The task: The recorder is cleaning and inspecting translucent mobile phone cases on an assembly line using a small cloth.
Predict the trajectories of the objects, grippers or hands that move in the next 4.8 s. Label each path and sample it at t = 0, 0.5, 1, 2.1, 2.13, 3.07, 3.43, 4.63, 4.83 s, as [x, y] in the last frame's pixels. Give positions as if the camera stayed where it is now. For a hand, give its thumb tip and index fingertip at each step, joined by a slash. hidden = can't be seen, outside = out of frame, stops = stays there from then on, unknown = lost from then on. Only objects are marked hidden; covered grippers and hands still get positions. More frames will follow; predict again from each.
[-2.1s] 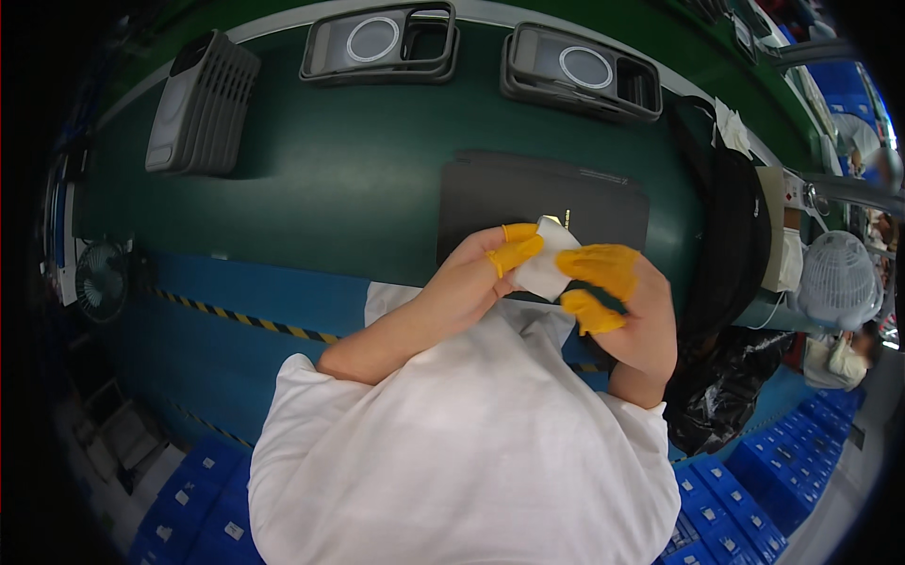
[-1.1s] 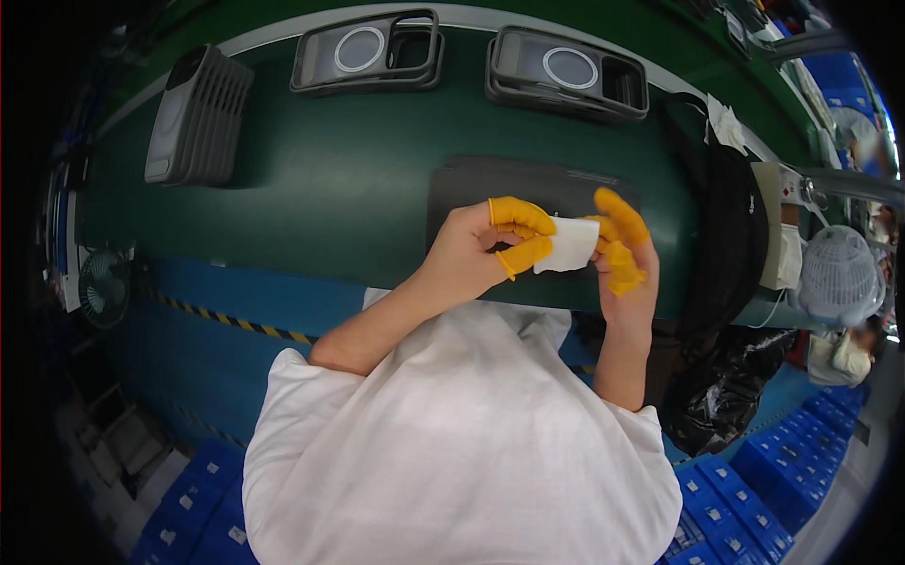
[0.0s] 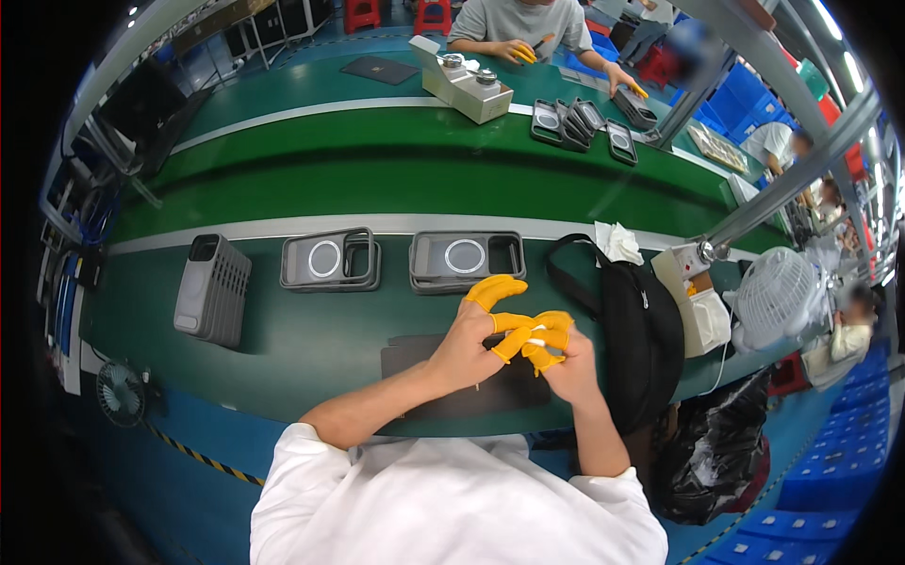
small white cloth: [537, 339] hidden hidden [490, 355] [492, 354] [496, 355] [451, 357] [488, 356] [467, 358]
gray translucent phone case: [465, 256] [466, 246] [469, 374] hidden hidden hidden [463, 376] stops
left hand: [516, 337]/[527, 318] [455, 290]/[451, 211] [456, 405]/[461, 343] unknown
right hand: [528, 348]/[529, 332] [712, 262]/[716, 264] [712, 260]/[718, 254] [501, 380]/[489, 358] [504, 378]/[495, 356] [514, 371]/[509, 359] [476, 377]/[467, 362] [506, 381]/[497, 369] [489, 379]/[482, 370]

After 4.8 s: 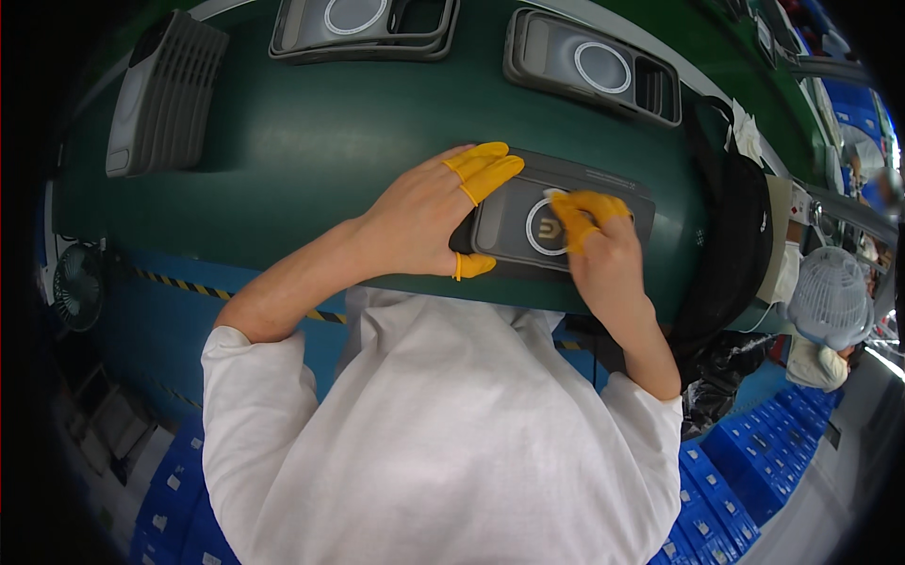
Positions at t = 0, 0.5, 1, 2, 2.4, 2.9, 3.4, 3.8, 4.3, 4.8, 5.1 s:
small white cloth: [553, 195] [583, 260] [660, 239] [543, 237] [569, 216] [569, 259] [637, 262] [564, 208] [557, 240] [557, 241] [553, 224]
gray translucent phone case: [553, 226] [556, 225] [570, 209] [555, 219] [553, 221] [556, 222] [547, 221] [541, 228] stops
left hand: [486, 249]/[515, 164] [487, 251]/[515, 163] [513, 232]/[494, 213] [492, 275]/[495, 189] [490, 272]/[497, 187] [497, 268]/[503, 181] [508, 242]/[498, 182] [491, 280]/[504, 190] [486, 279]/[507, 193] stops
right hand: [576, 235]/[569, 218] [611, 272]/[591, 262] [664, 249]/[672, 232] [562, 271]/[561, 237] [556, 261]/[556, 222] [582, 299]/[576, 266] [635, 271]/[641, 251] [595, 243]/[576, 216] [585, 260]/[561, 238] [580, 260]/[559, 241] [582, 256]/[561, 233]

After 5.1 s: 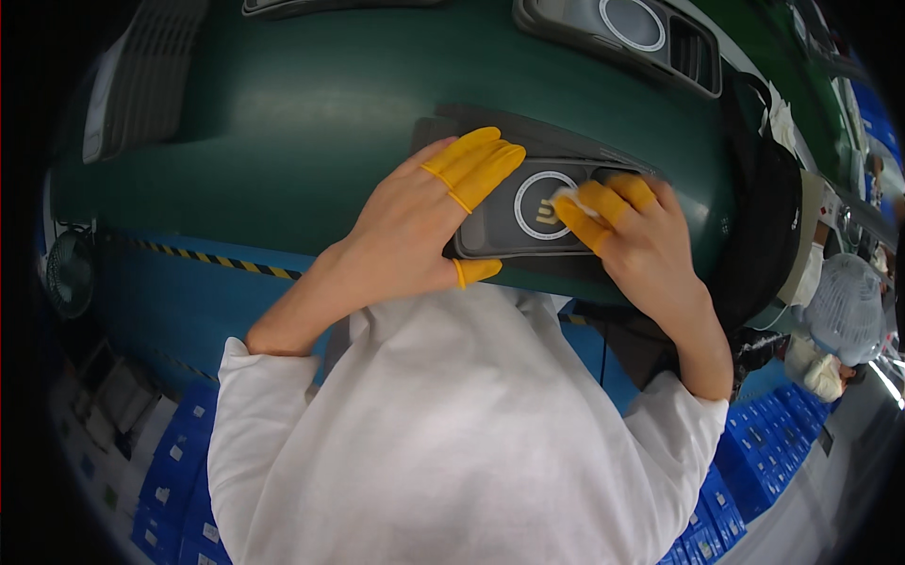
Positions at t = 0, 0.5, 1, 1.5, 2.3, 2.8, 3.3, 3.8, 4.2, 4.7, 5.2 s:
small white cloth: [567, 196] [573, 193] [585, 205] [620, 206] [668, 209] [690, 253] [692, 232] [673, 218] [708, 250] [695, 234] [684, 238]
gray translucent phone case: [547, 206] [549, 205] [550, 205] [586, 227] [589, 205] [600, 224] [586, 206] [591, 202] [593, 201] [592, 208] [588, 211]
left hand: [484, 256]/[514, 159] [485, 255]/[512, 158] [487, 252]/[514, 153] [493, 300]/[510, 142] [460, 216]/[580, 234] [484, 245]/[583, 257] [473, 243]/[572, 234] [477, 239]/[538, 191] [490, 222]/[561, 212] [486, 222]/[562, 224] [477, 209]/[564, 223]
right hand: [598, 235]/[576, 208] [602, 234]/[582, 205] [616, 243]/[601, 222] [693, 235]/[708, 213] [669, 219]/[678, 197] [666, 281]/[680, 266] [685, 266]/[691, 241] [646, 255]/[673, 231] [693, 269]/[711, 247] [676, 261]/[691, 234] [665, 270]/[680, 242]

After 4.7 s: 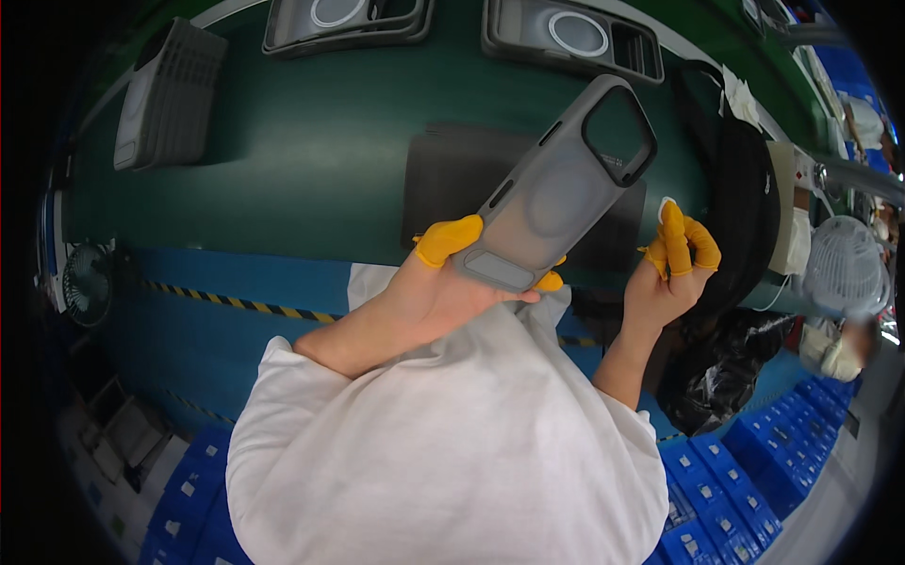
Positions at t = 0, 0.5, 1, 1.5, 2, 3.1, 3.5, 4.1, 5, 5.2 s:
small white cloth: [665, 209] [654, 213] [630, 237] [564, 181] [486, 196] [509, 290] [496, 282] [505, 269] [502, 221] [509, 217]
gray translucent phone case: [557, 191] [555, 195] [542, 206] [533, 197] [541, 207] [546, 210] [545, 208] [540, 209] [528, 208] [523, 204]
left hand: [468, 209]/[538, 213] [461, 201]/[538, 211] [487, 208]/[480, 168] [484, 252]/[465, 155] [488, 260]/[477, 164] [472, 243]/[493, 182] [470, 247]/[496, 194] [475, 227]/[495, 167] [484, 244]/[490, 152] [487, 243]/[492, 151]
right hand: [653, 238]/[660, 208] [643, 247]/[649, 216] [630, 264]/[632, 242] [578, 226]/[581, 211] [508, 254]/[492, 224] [529, 313]/[518, 293] [523, 299]/[509, 277] [530, 288]/[517, 265] [513, 260]/[506, 232] [516, 238]/[522, 213]

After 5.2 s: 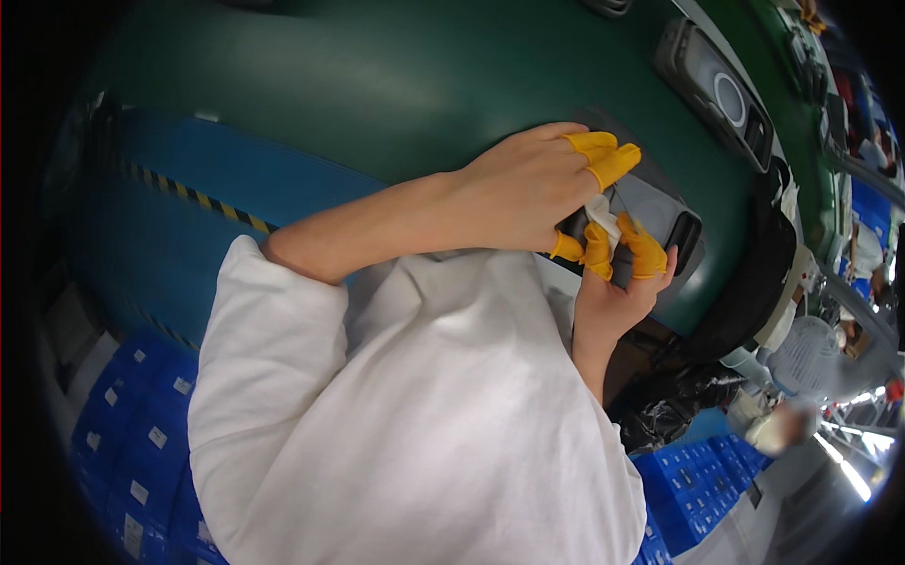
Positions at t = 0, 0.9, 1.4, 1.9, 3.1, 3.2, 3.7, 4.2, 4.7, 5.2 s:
small white cloth: [601, 216] [697, 234] [614, 210] [709, 161] [723, 244] [723, 251] [733, 295] [720, 272] [702, 242] [676, 206]
gray translucent phone case: outside outside outside outside outside outside outside [635, 219] [641, 212] [657, 208]
left hand: [573, 233]/[630, 154] [568, 240]/[608, 216] [566, 236]/[616, 174] [569, 236]/[619, 137] unknown
right hand: [596, 238]/[619, 220] [682, 249]/[702, 244] [642, 218]/[647, 202] [708, 189]/[720, 173] [733, 250]/[736, 236] [733, 256]/[736, 242] [743, 304]/[749, 293] [816, 290]/[821, 289] [815, 286]/[818, 280] [685, 234]/[696, 215]

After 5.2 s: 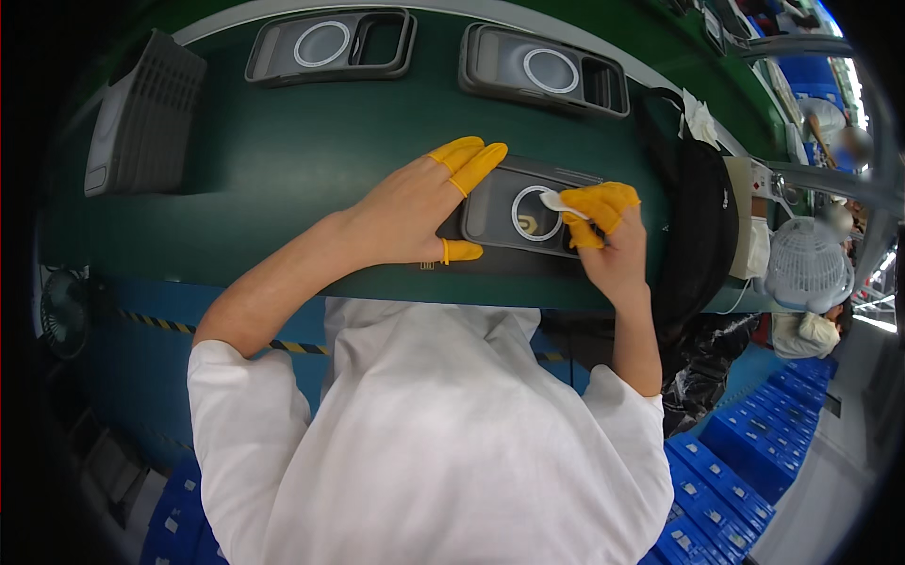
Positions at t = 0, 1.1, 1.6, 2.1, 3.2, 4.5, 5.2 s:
small white cloth: [556, 202] [518, 219] [488, 246] [502, 188] [509, 258] [572, 206] [628, 238]
right hand: [579, 221]/[577, 200] [548, 235]/[535, 217] [538, 253]/[509, 243] [521, 220]/[511, 196] [538, 257]/[515, 245] [591, 243]/[593, 232] [639, 242]/[644, 225]

